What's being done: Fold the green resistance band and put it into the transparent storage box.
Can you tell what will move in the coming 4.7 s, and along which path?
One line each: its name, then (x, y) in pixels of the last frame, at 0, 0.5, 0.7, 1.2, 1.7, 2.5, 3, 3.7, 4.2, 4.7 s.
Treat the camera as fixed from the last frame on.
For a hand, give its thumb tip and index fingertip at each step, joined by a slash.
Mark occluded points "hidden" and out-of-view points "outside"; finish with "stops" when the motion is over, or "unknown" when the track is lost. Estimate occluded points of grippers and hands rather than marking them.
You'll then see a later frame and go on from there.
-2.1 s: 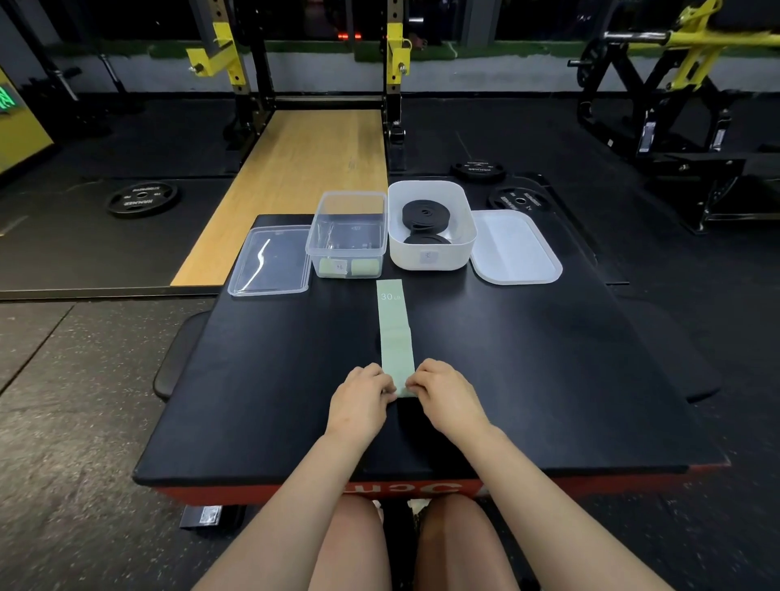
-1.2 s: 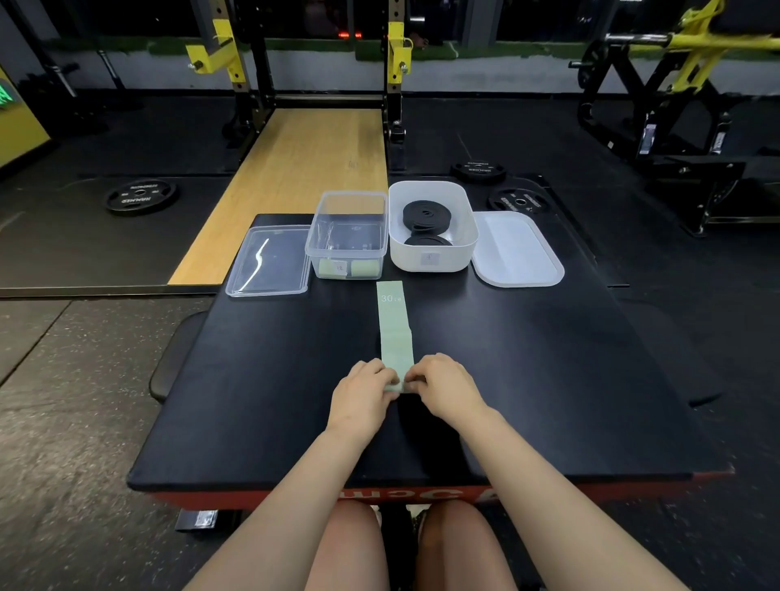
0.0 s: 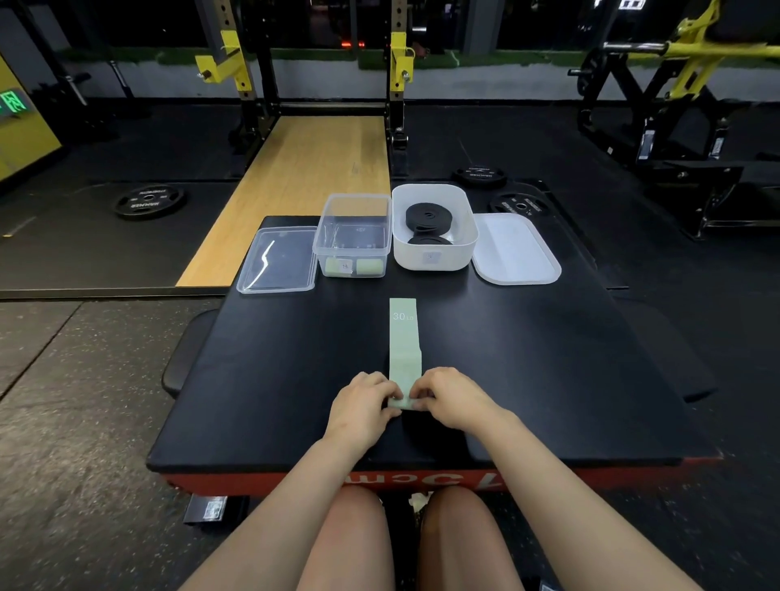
green resistance band: (405, 353) (404, 349) (405, 348) (404, 344) (404, 342) (404, 359) (404, 370) (404, 362) (399, 360) (398, 355)
left hand: (402, 401)/(402, 386) (401, 388)/(400, 384) (400, 396)/(399, 377) (399, 381)/(396, 373) (400, 383)/(398, 368) (397, 397)/(395, 384) (405, 406)/(396, 395) (402, 390)/(396, 379) (402, 390)/(399, 372) (398, 374)/(393, 359)
right hand: (416, 399)/(407, 394) (410, 395)/(408, 386) (412, 384)/(407, 377) (413, 380)/(409, 371) (413, 374)/(408, 366) (412, 398)/(416, 391) (410, 406)/(406, 391) (410, 397)/(408, 379) (415, 386)/(408, 377) (414, 378)/(408, 364)

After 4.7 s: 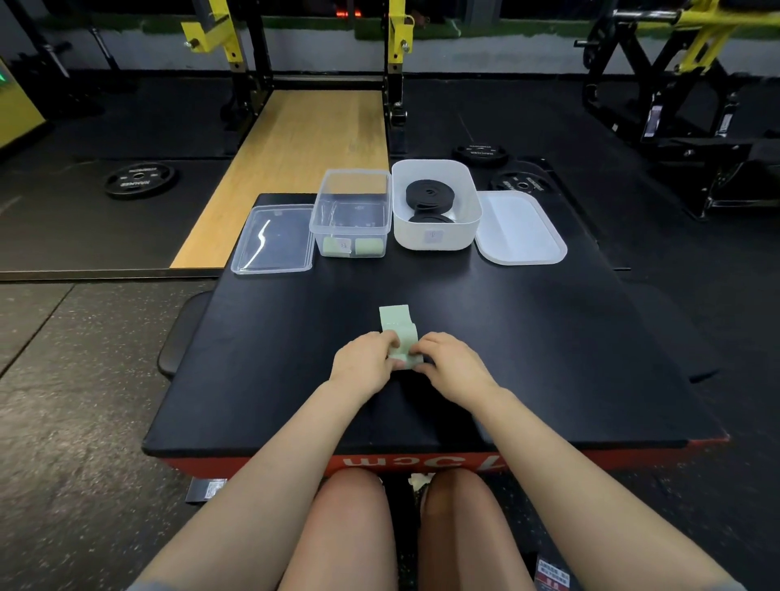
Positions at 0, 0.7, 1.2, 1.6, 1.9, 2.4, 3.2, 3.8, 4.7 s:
green resistance band: (400, 338) (400, 331) (399, 335) (401, 351) (400, 347) (400, 342) (400, 333) (400, 325) (399, 315)
left hand: (400, 356)/(395, 341) (396, 346)/(391, 337) (395, 357)/(392, 340) (396, 364)/(392, 354) (393, 347)/(391, 346) (394, 351)/(389, 337) (393, 344)/(388, 327) (395, 324)/(392, 314) (399, 320)/(398, 309)
right hand: (416, 361)/(409, 347) (412, 357)/(408, 336) (412, 352)/(403, 341) (410, 365)/(405, 354) (412, 363)/(408, 344) (410, 342)/(407, 334) (408, 336)/(408, 327) (409, 331)/(406, 313) (404, 325)/(401, 311)

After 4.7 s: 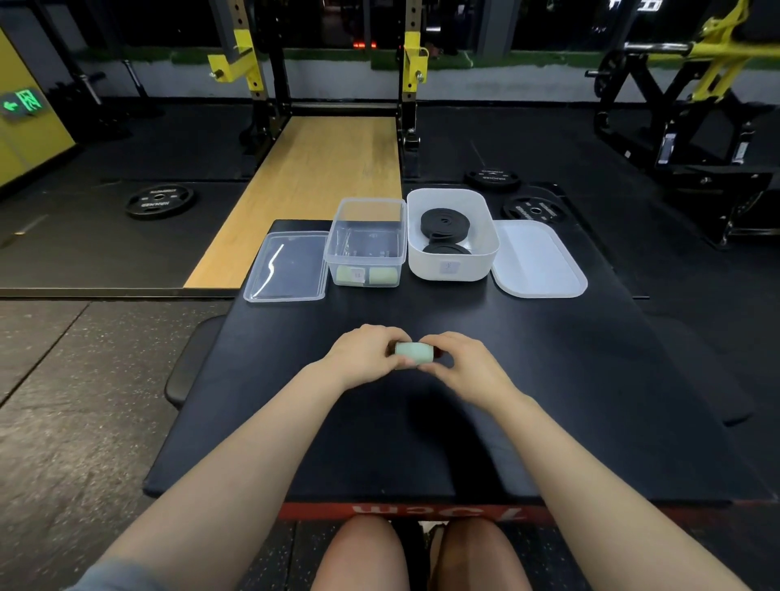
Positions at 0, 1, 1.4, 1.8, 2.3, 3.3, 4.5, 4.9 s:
green resistance band: (414, 352) (371, 248) (369, 221) (362, 234) (357, 256) (353, 261) (356, 245) (357, 241)
left hand: (414, 359)/(414, 346) (363, 254)/(370, 242) (362, 235)/(364, 221) (360, 241)/(357, 231) (357, 260)/(355, 250) (350, 263)/(349, 256) (345, 242)/(352, 231) (354, 240)/(354, 230)
right hand: (419, 363)/(416, 348) (383, 258)/(379, 244) (379, 231)/(376, 219) (364, 243)/(364, 235) (363, 262)/(364, 258) (359, 263)/(356, 262) (364, 251)/(359, 239) (365, 243)/(361, 231)

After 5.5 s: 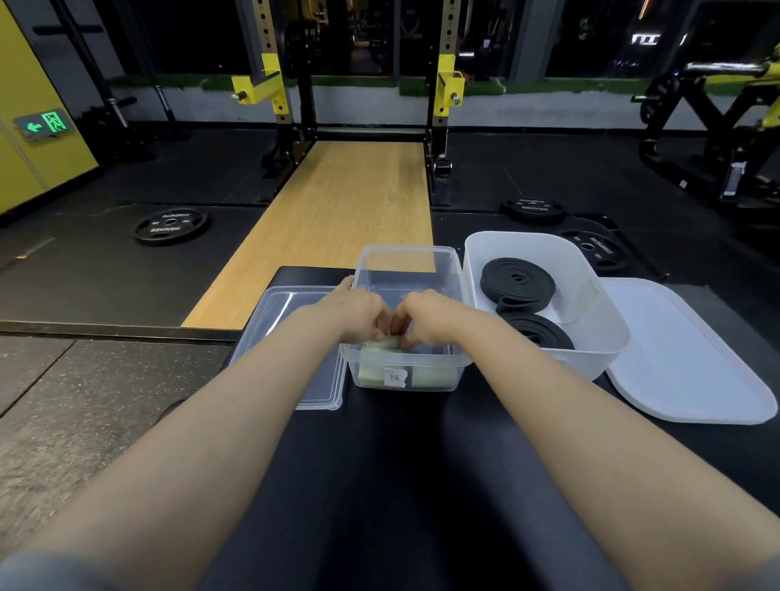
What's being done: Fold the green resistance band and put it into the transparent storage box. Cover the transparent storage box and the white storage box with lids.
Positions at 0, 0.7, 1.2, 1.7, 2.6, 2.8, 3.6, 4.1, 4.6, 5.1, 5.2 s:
transparent lid: (283, 324) (283, 324) (283, 324) (283, 324) (278, 346) (264, 334) (352, 296) (407, 292) (407, 298) (406, 303) (405, 307)
left hand: (384, 328)/(385, 330) (375, 315)/(374, 263) (303, 338)/(297, 272) (222, 398)/(228, 352) (211, 383)/(209, 388) (207, 360)/(202, 358) (266, 332)/(254, 323) (347, 312)/(343, 302) (350, 315)/(347, 308) (351, 328)/(341, 315) (348, 333)/(339, 318)
right hand: (398, 344)/(389, 335) (412, 322)/(415, 272) (386, 337)/(395, 257) (288, 419)/(289, 359) (254, 408)/(273, 395) (235, 353)/(258, 351) (385, 307)/(380, 306) (455, 301)/(476, 329) (459, 305)/(467, 301) (460, 313)/(462, 298) (460, 319)/(464, 304)

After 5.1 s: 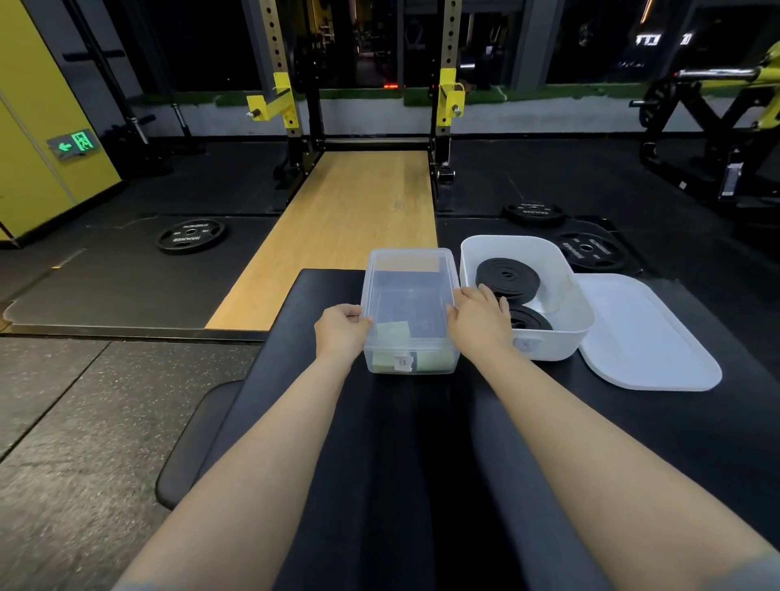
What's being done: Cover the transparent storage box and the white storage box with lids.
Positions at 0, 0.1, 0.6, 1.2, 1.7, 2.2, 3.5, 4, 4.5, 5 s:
white lid: (643, 331) (643, 331) (643, 331) (643, 331) (634, 327) (635, 334) (634, 314) (601, 283) (528, 280) (530, 281)
white storage box: (525, 299) (525, 299) (525, 299) (525, 299) (525, 299) (525, 299) (525, 299) (525, 299) (525, 299) (529, 332)
left hand: (366, 315)/(357, 306) (364, 319)/(355, 309) (398, 296)/(388, 273) (616, 354)/(618, 341) (651, 386)/(640, 354) (626, 384)/(635, 373) (677, 287)/(655, 297) (554, 293)/(559, 286) (485, 294)/(485, 300) (483, 304)/(499, 305)
right hand: (454, 303)/(457, 291) (454, 308)/(458, 296) (502, 305)/(500, 298) (643, 348)/(639, 323) (705, 361)/(714, 365) (732, 380)/(741, 359) (665, 324)/(672, 287) (662, 328)/(648, 342) (597, 316)/(619, 316) (595, 310)/(618, 314)

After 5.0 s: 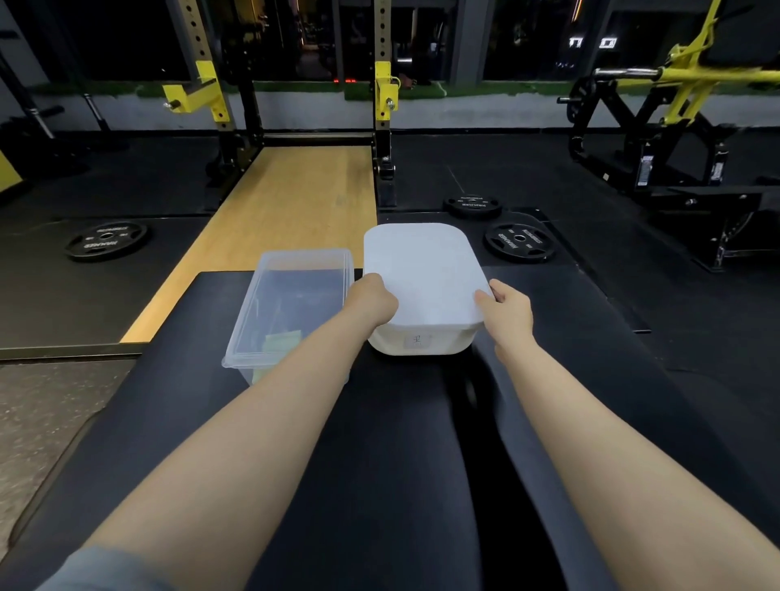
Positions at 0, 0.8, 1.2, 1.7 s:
white lid: (424, 274) (434, 298) stops
white storage box: (422, 327) (432, 360) stops
left hand: (372, 301)/(387, 301) (373, 327)/(381, 325) (369, 326)/(378, 328) (385, 324)/(384, 308)
right hand: (485, 300)/(501, 304) (496, 331)/(503, 338) (494, 326)/(505, 335) (487, 315)/(486, 292)

